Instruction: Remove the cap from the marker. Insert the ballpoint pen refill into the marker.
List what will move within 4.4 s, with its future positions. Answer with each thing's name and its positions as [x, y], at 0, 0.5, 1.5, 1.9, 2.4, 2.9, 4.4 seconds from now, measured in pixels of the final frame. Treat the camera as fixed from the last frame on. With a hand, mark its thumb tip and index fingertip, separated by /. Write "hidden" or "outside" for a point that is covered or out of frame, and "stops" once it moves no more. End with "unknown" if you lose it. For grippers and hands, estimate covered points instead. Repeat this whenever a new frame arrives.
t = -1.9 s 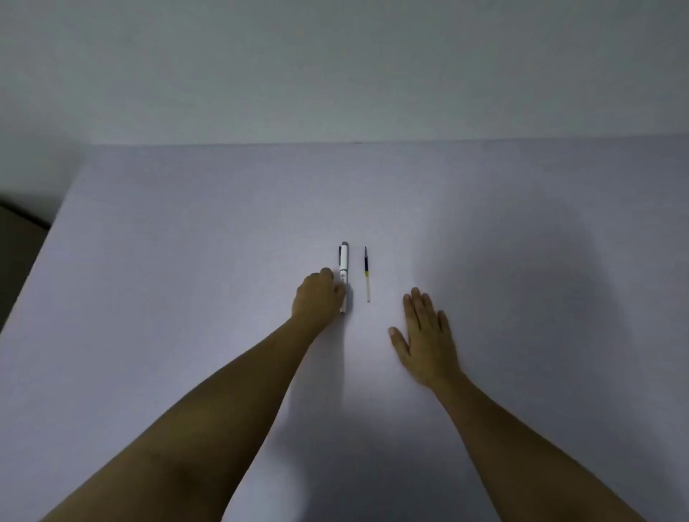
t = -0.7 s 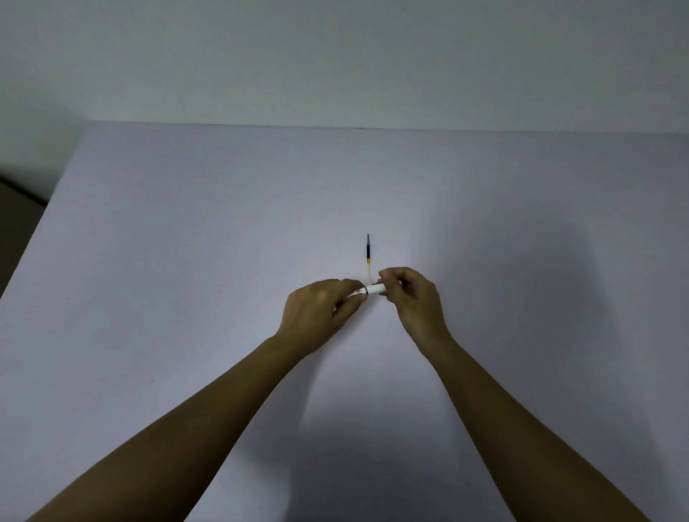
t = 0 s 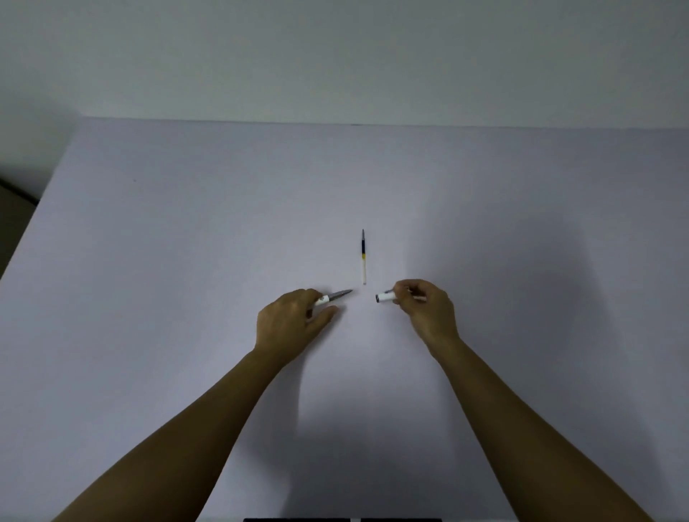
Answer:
white marker barrel: [315, 305] [330, 294] [348, 298] [347, 293] [352, 293] [356, 295] [348, 294]
white marker cap with clip: [392, 296] [380, 307] stops
metal marker tip section: [340, 294] [351, 274] [381, 292] [380, 288] [382, 290] [390, 293] [382, 290]
left hand: [333, 302]/[321, 302] [331, 294]/[337, 293] [345, 300]/[344, 296] [344, 298]/[343, 290] [347, 299]/[346, 292] [351, 300]/[351, 292] [342, 299]/[344, 293]
right hand: [395, 289]/[394, 289] [381, 298]/[392, 294] [367, 304]/[369, 295] [371, 293]/[370, 288] [379, 290]/[378, 295] [380, 294]/[381, 292] [380, 284]/[381, 281]

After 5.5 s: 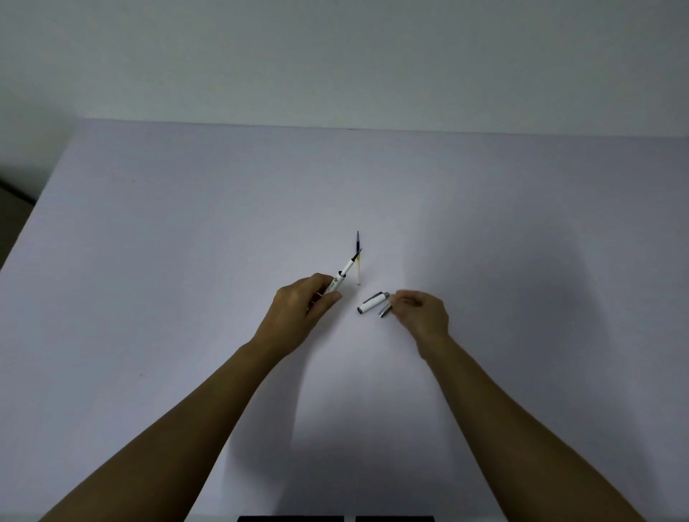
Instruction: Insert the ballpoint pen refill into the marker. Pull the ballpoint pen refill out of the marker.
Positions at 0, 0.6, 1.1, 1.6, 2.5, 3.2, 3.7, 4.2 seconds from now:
white marker barrel: [332, 286] [336, 280] [347, 285] [328, 273] [320, 267] [319, 264] [325, 261] [327, 253]
white marker refill with black tip: [349, 265] [351, 260] [364, 265] [373, 258] hidden [373, 258] stops
black and yellow ballpoint refill: [358, 257] [358, 257] [358, 257] [358, 257] [358, 255] [352, 226] [365, 225] [341, 240]
left hand: [335, 292]/[332, 290] [339, 285]/[333, 283] [350, 290]/[347, 286] [330, 277]/[327, 273] [323, 272]/[319, 270] [321, 265]/[322, 262] [325, 264]/[326, 261] [321, 261]/[320, 260]
right hand: [390, 298]/[394, 298] [405, 283]/[404, 290] [372, 249]/[370, 246] [372, 233]/[376, 233] [355, 242]/[362, 236] [359, 217]/[363, 210] [371, 214]/[375, 207] [360, 217]/[355, 226]

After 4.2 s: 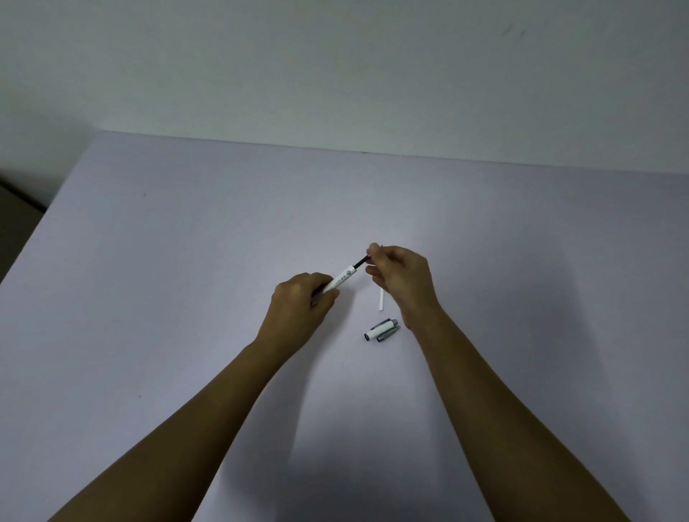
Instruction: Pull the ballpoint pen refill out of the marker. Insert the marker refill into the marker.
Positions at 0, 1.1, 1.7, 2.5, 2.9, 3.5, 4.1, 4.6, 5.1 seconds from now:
white marker barrel: [338, 280] [342, 286] [346, 287] [348, 303] [347, 304] [346, 305] [348, 305] [344, 300] [347, 299]
metal marker tip section: [388, 334] [391, 332] [401, 337] [414, 293] [406, 293] [390, 297] [383, 299] stops
black and yellow ballpoint refill: [354, 268] [362, 271] [366, 273] [372, 300] [369, 301] [368, 303] hidden hidden hidden
left hand: [333, 288]/[331, 287] [336, 293]/[334, 298] [339, 296]/[337, 299] [338, 308]/[346, 298] [337, 309]/[344, 299] [334, 308]/[342, 299] [337, 309]/[345, 301] [332, 305]/[339, 296] [334, 303]/[341, 295]
right hand: [374, 245]/[368, 254] [384, 334]/[399, 327] [401, 344]/[407, 338] [422, 297]/[421, 288] [414, 296]/[413, 288] [402, 296]/[399, 290] [391, 300]/[387, 294] [384, 297]/[382, 297] [383, 294]/[383, 291]

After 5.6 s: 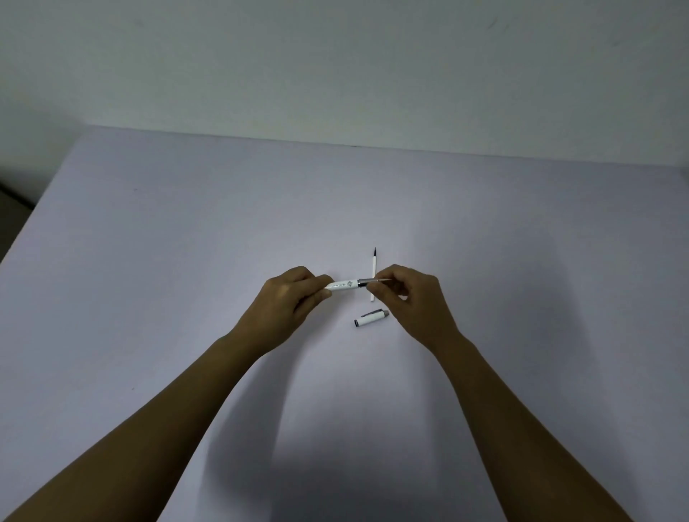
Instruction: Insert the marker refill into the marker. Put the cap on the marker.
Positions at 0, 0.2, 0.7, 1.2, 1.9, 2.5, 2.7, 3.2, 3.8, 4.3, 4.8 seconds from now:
white marker cap with clip: [371, 317] [371, 317] [371, 317] [371, 317] [371, 317] [371, 317] [371, 317] [376, 326] [395, 288] [389, 286] [373, 283]
right hand: [371, 284]/[374, 283] [375, 277]/[379, 284] [372, 279]/[373, 275] [377, 273]/[376, 272] [378, 268]/[377, 276] [379, 267]/[374, 271] [396, 280]/[390, 271] [382, 326]/[380, 322] [399, 292]/[391, 280] [392, 289]/[383, 278] [376, 285]/[370, 279]

